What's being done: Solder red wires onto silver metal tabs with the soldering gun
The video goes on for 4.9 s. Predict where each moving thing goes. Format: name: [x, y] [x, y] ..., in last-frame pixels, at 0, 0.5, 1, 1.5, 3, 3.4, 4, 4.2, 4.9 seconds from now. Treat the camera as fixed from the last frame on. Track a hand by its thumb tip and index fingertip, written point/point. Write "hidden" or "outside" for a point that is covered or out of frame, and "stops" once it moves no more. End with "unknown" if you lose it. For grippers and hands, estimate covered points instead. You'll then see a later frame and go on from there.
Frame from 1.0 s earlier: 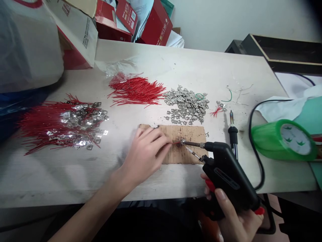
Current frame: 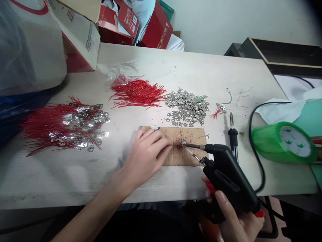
black soldering gun with red trigger: [231, 180] [230, 179] [231, 180] [239, 182] hidden hidden hidden [308, 100] [304, 54]
red wire with silver tab attached: [177, 144] [177, 144] [178, 144] [178, 144] [77, 124] hidden hidden hidden hidden
right hand: [214, 187]/[214, 180] [215, 188]/[213, 186] [215, 188]/[215, 182] [217, 190]/[217, 186] unknown

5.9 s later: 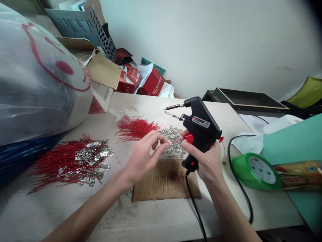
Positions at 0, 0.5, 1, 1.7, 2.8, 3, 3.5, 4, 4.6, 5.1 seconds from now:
black soldering gun with red trigger: [201, 128] [201, 129] [194, 132] [204, 126] [216, 124] [213, 125] [200, 129] [191, 138] [202, 135] [209, 134]
short red wire: [169, 143] [169, 145] [172, 147] [174, 158] [170, 169] [170, 170] [166, 161] [166, 159] [175, 156] [175, 154]
left hand: [167, 144]/[167, 147] [167, 146]/[168, 148] [170, 148]/[171, 149] [172, 157]/[170, 160] [166, 173]/[164, 176] [166, 174]/[163, 175] [160, 167]/[161, 169] [161, 163]/[163, 163] [174, 158]/[172, 159] [173, 155]/[171, 156]
right hand: [183, 143]/[187, 134] [181, 142]/[184, 137] [177, 146]/[180, 139] [190, 138]/[189, 134] [200, 135]/[199, 133] [197, 136]/[196, 134] [188, 139]/[188, 135] [171, 156]/[174, 146] [178, 153]/[182, 146] [183, 151]/[188, 145]

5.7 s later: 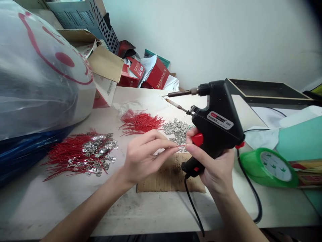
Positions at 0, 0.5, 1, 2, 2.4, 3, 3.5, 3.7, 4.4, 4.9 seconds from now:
black soldering gun with red trigger: [218, 124] [220, 123] [209, 123] [229, 117] [227, 117] [229, 116] [240, 117] [238, 116] [241, 117] [238, 116]
short red wire: [180, 147] [180, 147] [180, 147] [174, 166] [171, 165] [174, 168] [165, 170] [165, 170] hidden hidden
small silver metal tab: hidden hidden hidden hidden hidden hidden hidden [181, 140] [184, 167] [178, 169]
left hand: [176, 148]/[179, 146] [178, 149]/[177, 147] [179, 149]/[181, 146] [169, 168]/[168, 170] [164, 168]/[162, 169] [169, 168]/[168, 168] [180, 139]/[182, 140] [179, 138]/[180, 141] [182, 165]/[183, 169] [174, 170]/[178, 169]
right hand: [187, 145]/[194, 136] [189, 142]/[198, 133] [184, 145]/[189, 140] [206, 130]/[209, 124] [205, 130]/[208, 124] [207, 129]/[210, 122] [222, 120]/[223, 117] [221, 120]/[221, 117] [224, 120]/[224, 116] [222, 121]/[221, 118]

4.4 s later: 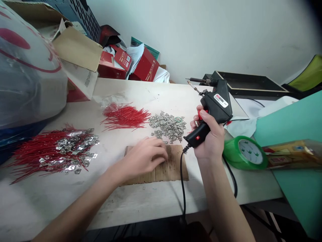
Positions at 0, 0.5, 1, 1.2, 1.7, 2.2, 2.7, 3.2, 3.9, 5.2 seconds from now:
black soldering gun with red trigger: [217, 106] [214, 106] [212, 106] [212, 106] [211, 106] [211, 106] [211, 106] [211, 106] [210, 105] [167, 91]
left hand: [164, 157]/[166, 161] [157, 162]/[161, 161] [162, 162]/[165, 161] [163, 163]/[165, 163] [165, 165]/[164, 165] [163, 164]/[163, 165] [162, 164]/[161, 165] [162, 164]/[161, 165] [163, 164]/[162, 163] [207, 234]/[198, 204]
right hand: [201, 110]/[202, 106] [200, 111]/[200, 108] [198, 112]/[200, 109] [198, 112]/[199, 109] [198, 111]/[199, 108] [198, 111]/[198, 108] [197, 111]/[199, 108] [198, 111]/[198, 108] [197, 112]/[198, 109] [150, 118]/[176, 99]

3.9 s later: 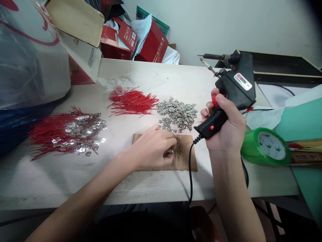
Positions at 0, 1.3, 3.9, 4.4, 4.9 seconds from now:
black soldering gun with red trigger: [237, 87] [200, 47] hidden hidden hidden
thin silver solder wire: hidden hidden outside [318, 232] [313, 222]
left hand: [171, 152]/[170, 152] [224, 230]/[215, 199] [278, 133]/[316, 96] outside/[290, 229] unknown
right hand: [218, 95]/[219, 92] [166, 96]/[211, 63] unknown

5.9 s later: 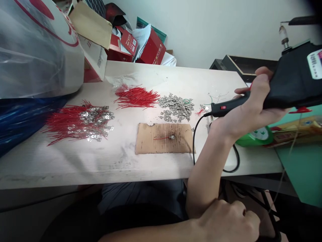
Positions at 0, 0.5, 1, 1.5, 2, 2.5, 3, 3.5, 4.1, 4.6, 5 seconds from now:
black soldering gun with red trigger: [299, 79] [297, 81] [295, 82] [293, 83] [290, 84] [288, 85] [287, 84] [285, 84] [310, 67] [239, 138] [225, 145]
short red wire: [162, 138] [162, 138] [162, 138] [162, 138] [162, 138] [162, 138] [162, 138] [162, 138] [166, 135] [154, 136] [150, 137]
thin silver solder wire: [284, 173] [290, 179] [282, 173] [281, 172] [282, 170] [281, 172] [282, 171] hidden hidden hidden hidden
left hand: [249, 235]/[252, 225] [247, 234]/[251, 230] [246, 236]/[251, 224] [247, 235]/[248, 228] [246, 239]/[245, 231] outside/[245, 233] [246, 239]/[242, 232] [195, 172]/[195, 174] [160, 136]/[160, 139] [145, 138]/[146, 141] [140, 140]/[146, 140]
right hand: [263, 81]/[267, 77] [263, 82]/[268, 78] [260, 85]/[268, 78] [258, 86]/[266, 81] [258, 85]/[266, 81] [259, 86]/[266, 84] [258, 87]/[263, 84] [258, 82]/[256, 84] [284, 78]/[271, 86] [230, 140]/[224, 135] [218, 148]/[215, 144]

